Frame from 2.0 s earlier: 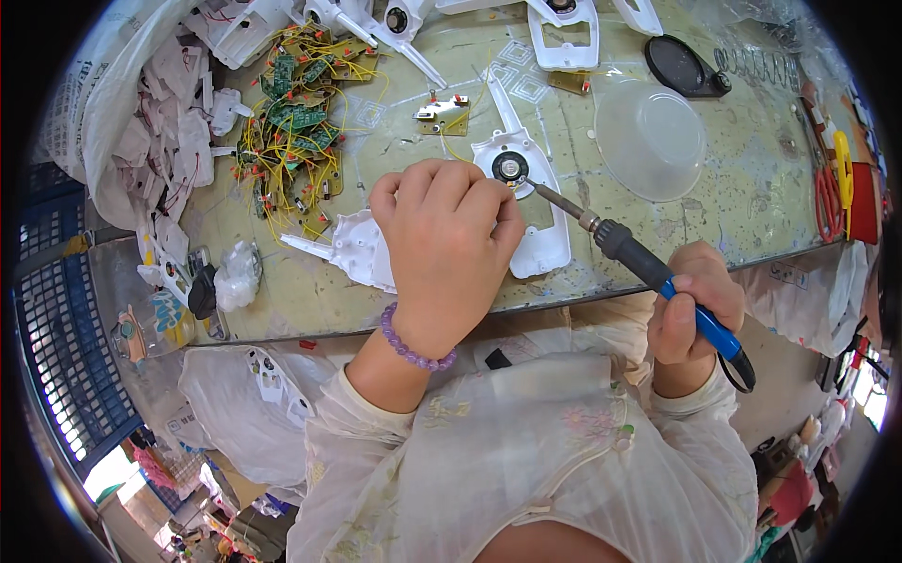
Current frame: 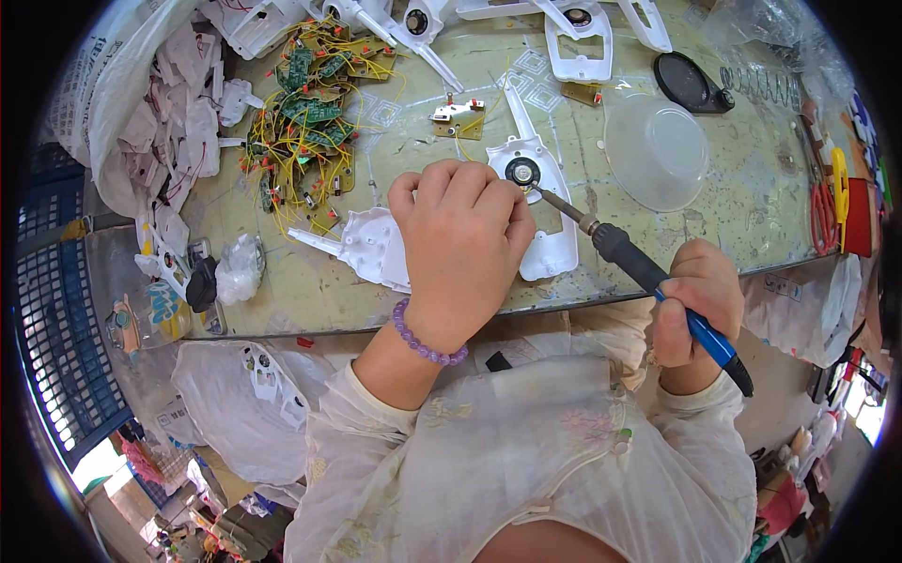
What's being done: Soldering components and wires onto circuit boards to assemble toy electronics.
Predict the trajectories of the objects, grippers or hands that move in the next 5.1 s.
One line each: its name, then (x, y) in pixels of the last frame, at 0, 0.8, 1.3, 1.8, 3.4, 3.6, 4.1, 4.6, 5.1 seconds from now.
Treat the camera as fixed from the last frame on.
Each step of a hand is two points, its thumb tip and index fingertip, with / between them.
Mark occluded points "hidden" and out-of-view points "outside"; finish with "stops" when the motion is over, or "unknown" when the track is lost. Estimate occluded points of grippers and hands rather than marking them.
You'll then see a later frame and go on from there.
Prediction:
blue and black soldering iron: (645, 270) hidden (806, 98) stops
white toy front shell with speaker: (536, 200) (536, 200) (536, 200) (524, 194) (229, 367) (265, 386) hidden hidden hidden
white toy back shell: (372, 246) (372, 246) (372, 246) (388, 239) (242, 373) (268, 398) hidden hidden hidden
white toy back shell: hidden hidden hidden hidden hidden hidden (208, 125) (228, 148) (427, 292)
left hand: (514, 202)/(512, 200) (469, 224)/(458, 207) (441, 296)/(429, 295) (465, 283)/(439, 285) (239, 403)/(210, 379) (268, 419)/(245, 398) (222, 160)/(208, 160) (218, 152)/(224, 162) (432, 279)/(420, 282)

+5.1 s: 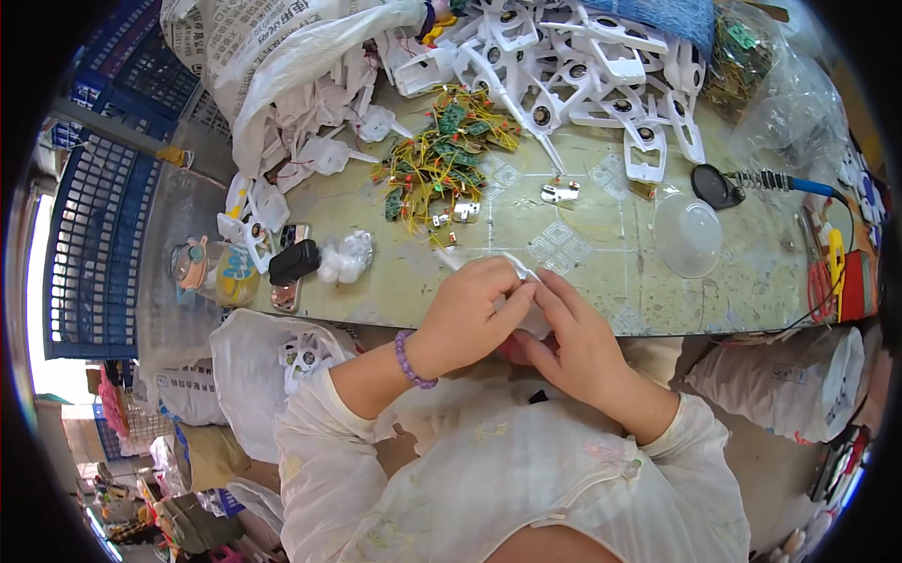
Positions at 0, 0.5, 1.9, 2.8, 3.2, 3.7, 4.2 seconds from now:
blue and black soldering iron: (786, 183) (786, 183) (786, 183) (786, 183) (786, 183) (786, 183) (844, 254)
white toy back shell: (524, 298) (538, 257) (531, 278) (527, 237) stops
small circuit board with wires: (560, 193) (560, 193) (593, 261) (592, 258) (595, 260) (584, 257) (586, 256)
left hand: (527, 292)/(513, 297) (558, 284)/(542, 282) (546, 272)/(537, 255) (565, 270)/(564, 264) (564, 284)/(567, 277) (560, 280)/(563, 271) (570, 277)/(571, 269)
right hand: (520, 340)/(529, 284) (553, 335)/(556, 296) (598, 263)/(587, 237) (586, 295)/(591, 287) (589, 318)/(596, 305) (786, 217)/(800, 218) (843, 274)/(859, 266)

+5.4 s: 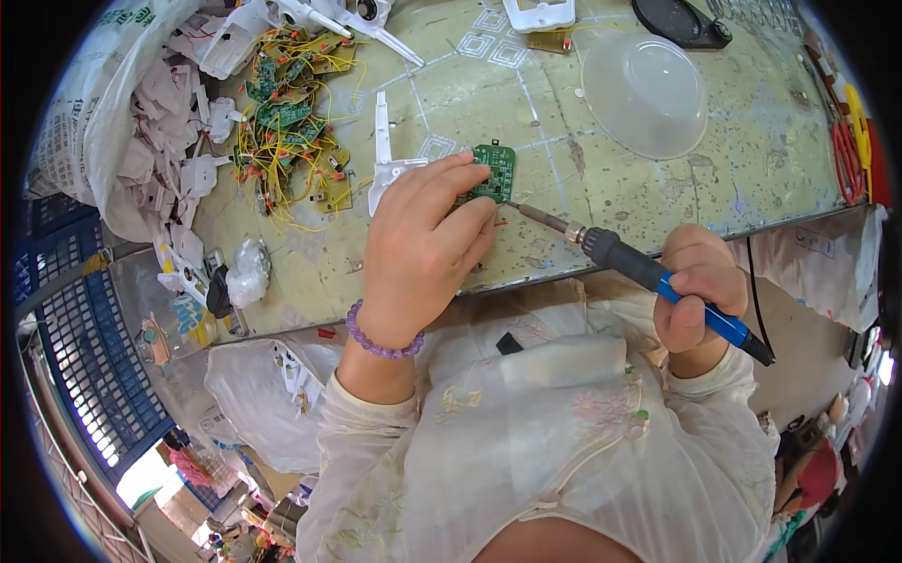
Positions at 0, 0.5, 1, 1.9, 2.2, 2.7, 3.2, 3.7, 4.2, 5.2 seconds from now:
blue and black soldering iron: (641, 269) (640, 268) (640, 268) (649, 268) (648, 268) (647, 268) (646, 267) (667, 251) (672, 252) (651, 259)
right hand: (681, 324)/(680, 276) (681, 324)/(679, 277) (673, 290)/(677, 269) (679, 283)/(681, 265) (673, 283)/(679, 264) (676, 284)/(681, 264) (679, 284)/(680, 265) (715, 286)/(708, 251) (714, 276)/(711, 248) (685, 280)/(690, 256)

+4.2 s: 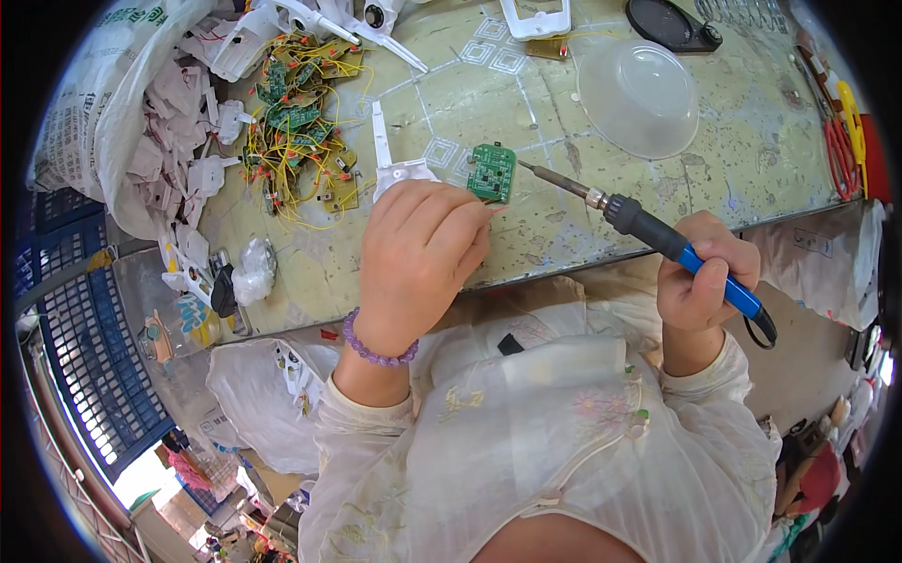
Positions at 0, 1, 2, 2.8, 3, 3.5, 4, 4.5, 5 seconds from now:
blue and black soldering iron: (662, 239) (642, 246) (629, 260) (646, 242) (749, 188) hidden hidden hidden hidden
small circuit board with wires: (490, 173) (492, 173) (494, 172) (497, 171) (488, 175) (501, 170) (427, 155) (356, 185) (349, 205)
left hand: (479, 228)/(487, 212) (478, 208)/(479, 200) (481, 213)/(481, 202) (481, 209)/(483, 200) (478, 211)/(476, 201) (510, 194)/(483, 149) (444, 178)/(409, 107) (373, 201)/(333, 167) (371, 220)/(327, 182)
right hand: (708, 268)/(704, 242) (679, 273)/(684, 250) (660, 286)/(661, 268) (681, 279)/(684, 253) (790, 244)/(789, 217) unknown

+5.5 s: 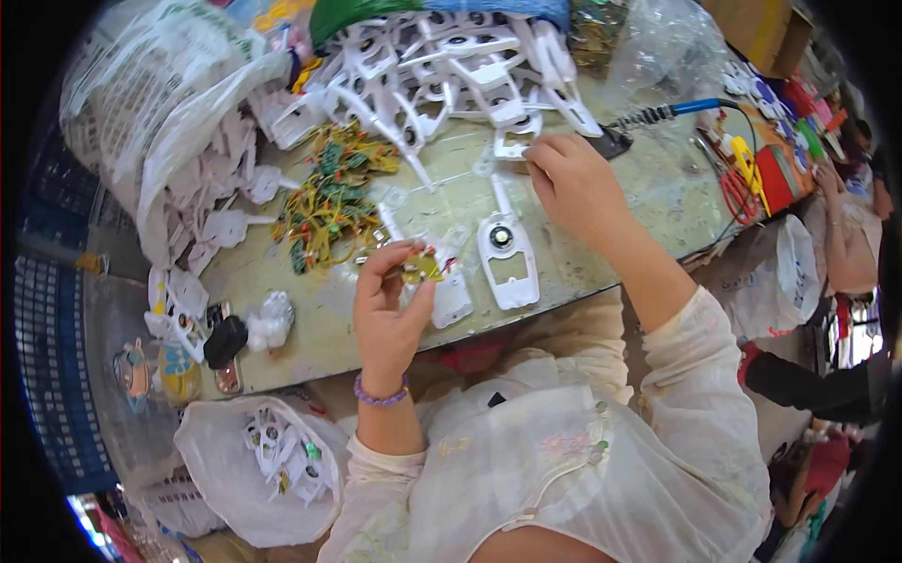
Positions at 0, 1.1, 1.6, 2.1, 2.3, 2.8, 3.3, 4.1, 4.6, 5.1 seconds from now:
blue and black soldering iron: (668, 110) (668, 110) (668, 110) (668, 110) (668, 110) (668, 110) (756, 147) (589, 252) (580, 253) (574, 253)
small circuit board with wires: (420, 265) (434, 261) (430, 273) (432, 296) hidden hidden hidden (485, 309) stops
left hand: (430, 285)/(406, 249) (440, 282)/(422, 245) (436, 292)/(417, 260) (440, 309)/(425, 271) (452, 309)/(456, 281) (474, 292)/(476, 281) (488, 272)/(486, 267) (489, 260)/(487, 258) stops
right hand: (537, 168)/(533, 154) (487, 216)/(462, 186) (479, 224)/(464, 209) (468, 263)/(452, 251) (471, 308)/(443, 305) (654, 171)/(671, 154) (778, 174)/(786, 158) (630, 311)/(623, 285) (618, 315)/(617, 288) (617, 316)/(609, 289)

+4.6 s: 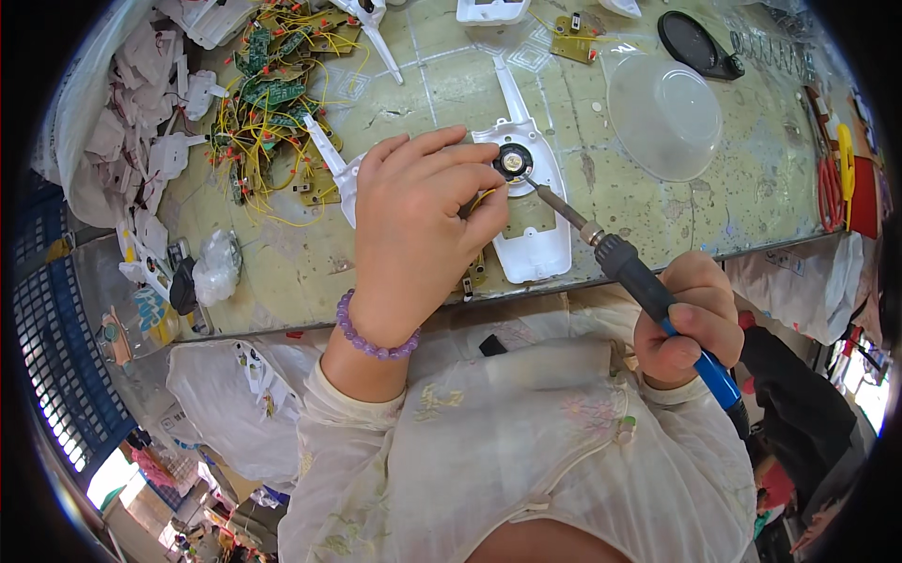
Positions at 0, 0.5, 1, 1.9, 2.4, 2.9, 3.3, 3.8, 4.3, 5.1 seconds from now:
blue and black soldering iron: (645, 287) (636, 291) (631, 298) (680, 305) (701, 289) (712, 294) (690, 282) (677, 266) (677, 268) (867, 225)
left hand: (488, 189)/(488, 185) (491, 191)/(489, 188) (493, 192)/(492, 187) (495, 191)/(494, 189) (478, 262)/(469, 219) (487, 235)/(489, 221) (504, 196)/(506, 193) (503, 199)/(501, 198) (500, 199)/(501, 196) (501, 205)/(489, 183)
right hand: (662, 359)/(675, 308) (660, 365)/(664, 306) (630, 333)/(646, 315) (676, 363)/(686, 314) (710, 331)/(715, 295) (716, 328)/(720, 291) (691, 337)/(692, 291) (678, 333)/(676, 284) (657, 305)/(670, 284) (875, 283)/(868, 257)

